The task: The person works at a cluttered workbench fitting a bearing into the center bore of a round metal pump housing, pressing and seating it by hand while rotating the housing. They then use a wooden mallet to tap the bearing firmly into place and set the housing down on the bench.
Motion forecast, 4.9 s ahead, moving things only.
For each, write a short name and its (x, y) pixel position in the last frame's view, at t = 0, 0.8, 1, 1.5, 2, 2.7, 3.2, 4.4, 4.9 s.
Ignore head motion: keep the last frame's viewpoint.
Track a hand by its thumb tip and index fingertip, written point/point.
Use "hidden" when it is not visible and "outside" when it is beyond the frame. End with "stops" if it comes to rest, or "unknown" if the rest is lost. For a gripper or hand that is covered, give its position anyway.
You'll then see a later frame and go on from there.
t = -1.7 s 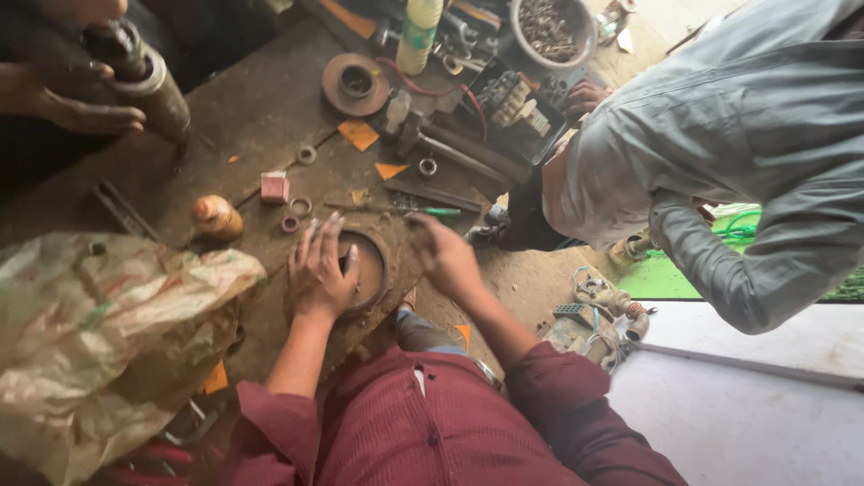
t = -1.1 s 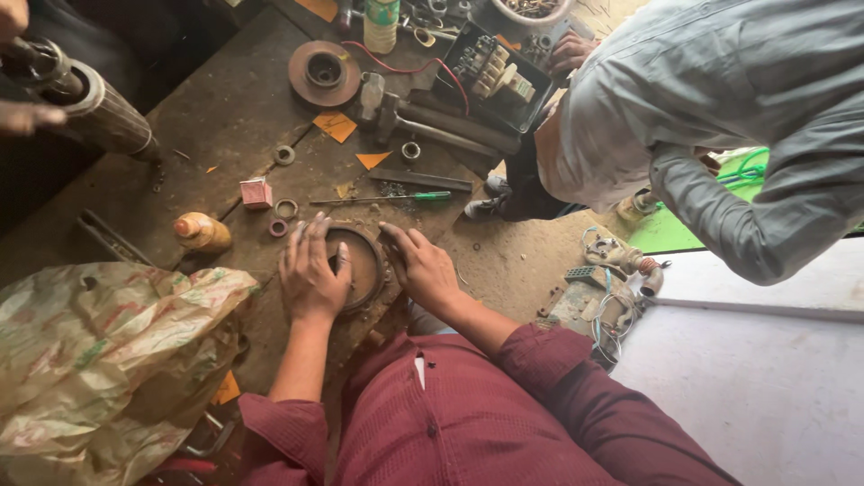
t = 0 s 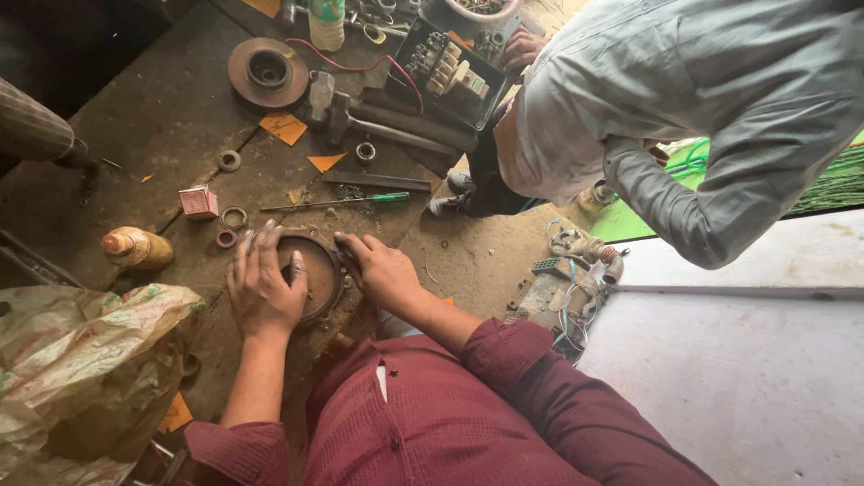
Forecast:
left hand: (298, 254)/(276, 223) (298, 255)/(278, 224) (298, 255)/(278, 224) (297, 254)/(275, 224) (297, 254)/(277, 223) (297, 251)/(277, 222) (294, 247)/(268, 217) (291, 248)/(257, 218) (292, 250)/(260, 222)

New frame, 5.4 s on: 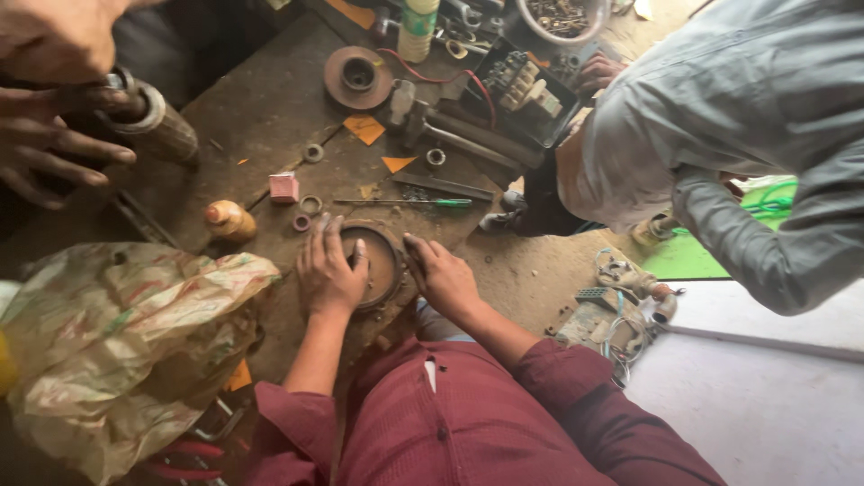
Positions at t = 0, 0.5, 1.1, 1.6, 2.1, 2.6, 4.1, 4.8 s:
left hand: (362, 239)/(337, 209) (362, 237)/(336, 208) (370, 235)/(336, 196) (371, 247)/(339, 211) (370, 247)/(341, 212) (368, 246)/(340, 213) (378, 241)/(355, 212) (369, 252)/(322, 230)
right hand: (407, 261)/(407, 236) (407, 262)/(408, 238) (408, 264)/(409, 238) (409, 257)/(404, 232) (403, 247)/(393, 220) (390, 228)/(368, 198) (420, 273)/(406, 219) (418, 264)/(420, 238)

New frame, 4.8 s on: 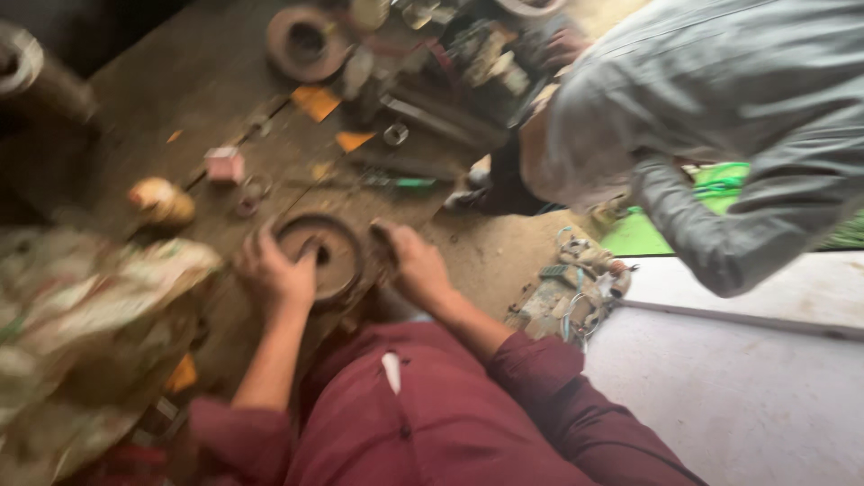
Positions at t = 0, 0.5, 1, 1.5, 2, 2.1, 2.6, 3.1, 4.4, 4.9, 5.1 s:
left hand: (322, 236)/(268, 213) (322, 231)/(266, 209) (322, 231)/(268, 208) (321, 231)/(268, 209) (313, 244)/(282, 201) (314, 235)/(320, 190) (325, 245)/(303, 195) (331, 233)/(305, 196) (334, 232)/(290, 205) (331, 235)/(282, 202) (327, 239)/(270, 210)
right hand: (376, 249)/(378, 221) (364, 239)/(364, 213) (358, 232)/(349, 203) (354, 223)/(344, 197) (383, 258)/(372, 233) (394, 253)/(392, 226) (386, 248)/(385, 223) (378, 241)/(372, 207) (385, 254)/(379, 222) (371, 228)/(352, 191) (371, 231)/(356, 199)

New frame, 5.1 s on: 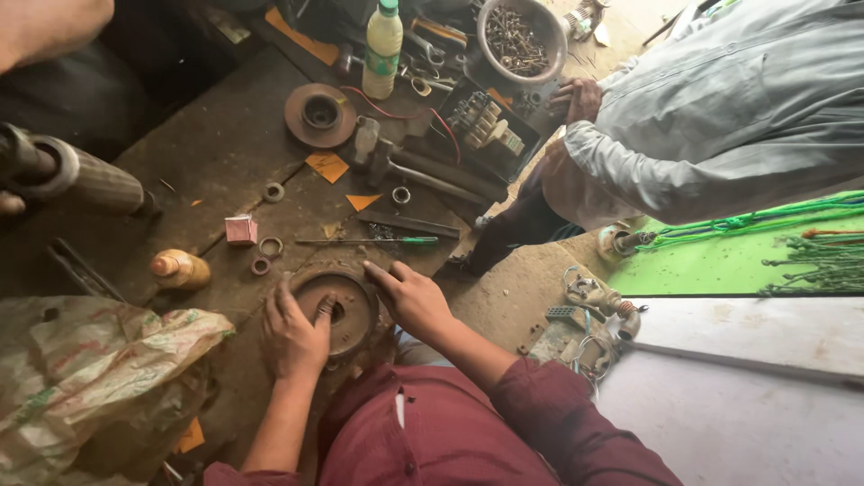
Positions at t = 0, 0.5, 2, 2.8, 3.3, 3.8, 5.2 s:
round metal pump housing: (332, 311) (328, 308) (314, 283) (333, 310) stops
small pink cardboard box: (242, 231) (242, 231) (242, 231) (242, 231) (242, 231) (242, 231) (359, 269)
left hand: (333, 299)/(280, 272) (333, 294)/(279, 263) (368, 306)/(327, 278) (341, 359)/(303, 341) (330, 338)/(303, 319) (298, 370)/(273, 353) (358, 281)/(339, 260)
right hand: (375, 291)/(361, 261) (367, 283)/(345, 248) (417, 232)/(409, 211) (384, 210)/(366, 186) (539, 329)/(509, 356) (437, 395)/(407, 409) (384, 272)/(381, 258)

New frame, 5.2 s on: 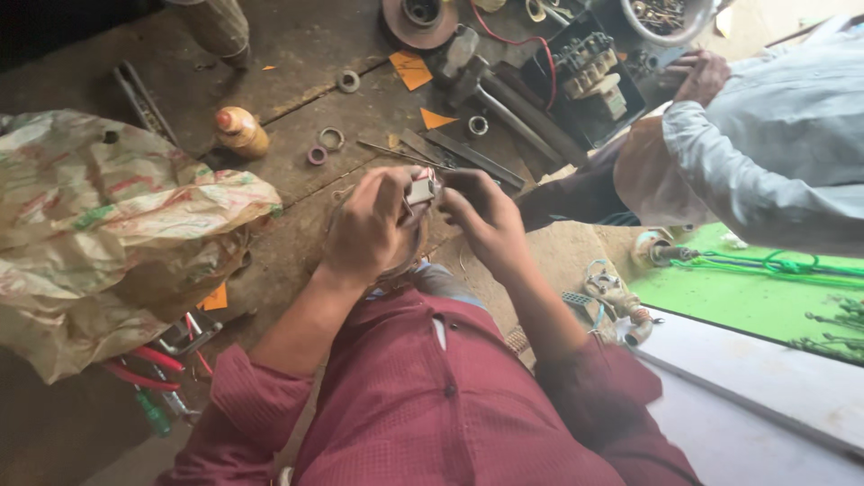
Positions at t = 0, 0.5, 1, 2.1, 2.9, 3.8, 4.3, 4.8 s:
small pink cardboard box: (419, 190) (407, 194) (395, 108) (408, 107) stops
clear plastic packet with metal seal: hidden hidden (508, 118) (482, 154) (459, 195) (456, 224) (460, 209) (426, 208)
left hand: (425, 200)/(414, 171) (445, 204)/(449, 158) (428, 111)/(401, 78) (491, 174)/(474, 166) (466, 218)/(447, 198) (418, 206)/(423, 192) (442, 238)/(427, 222) (368, 171)/(425, 182)
right hand: (450, 200)/(449, 184) (442, 196)/(446, 186) (546, 104)/(533, 105) (505, 154)/(487, 136) (475, 208)/(461, 172) (478, 245)/(467, 218) (483, 230)/(474, 204) (443, 232)/(442, 190)

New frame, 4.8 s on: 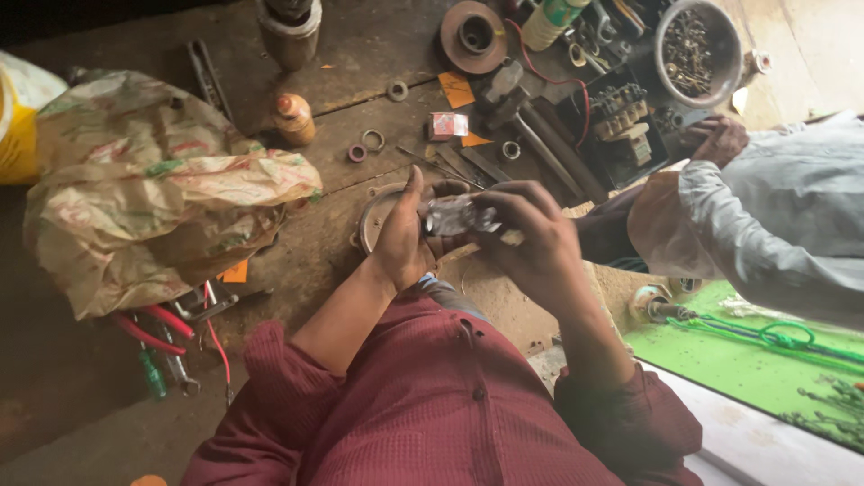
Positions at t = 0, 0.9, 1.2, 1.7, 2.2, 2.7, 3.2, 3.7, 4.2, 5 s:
clear plastic packet with metal seal: (456, 216) (463, 167) stops
small white bearing ring: hidden hidden (403, 230) (403, 229) (403, 231) (407, 227) (420, 246) (444, 243) hidden hidden
left hand: (410, 173)/(460, 191) (407, 232)/(411, 221) (386, 231)/(387, 222) (386, 244)/(394, 223) (378, 240)/(394, 217) (390, 230)/(382, 221) (410, 249)/(411, 241) (392, 228)/(396, 211) (392, 228)/(399, 221) (401, 239)/(394, 220)
right hand: (475, 236)/(481, 197) (476, 219)/(483, 202) (468, 240)/(468, 227) (418, 251)/(407, 223) (419, 250)/(411, 228) (410, 244)/(412, 230) (418, 263)/(424, 251) (438, 252)/(446, 236) (428, 252)/(423, 227) (434, 260)/(408, 236)

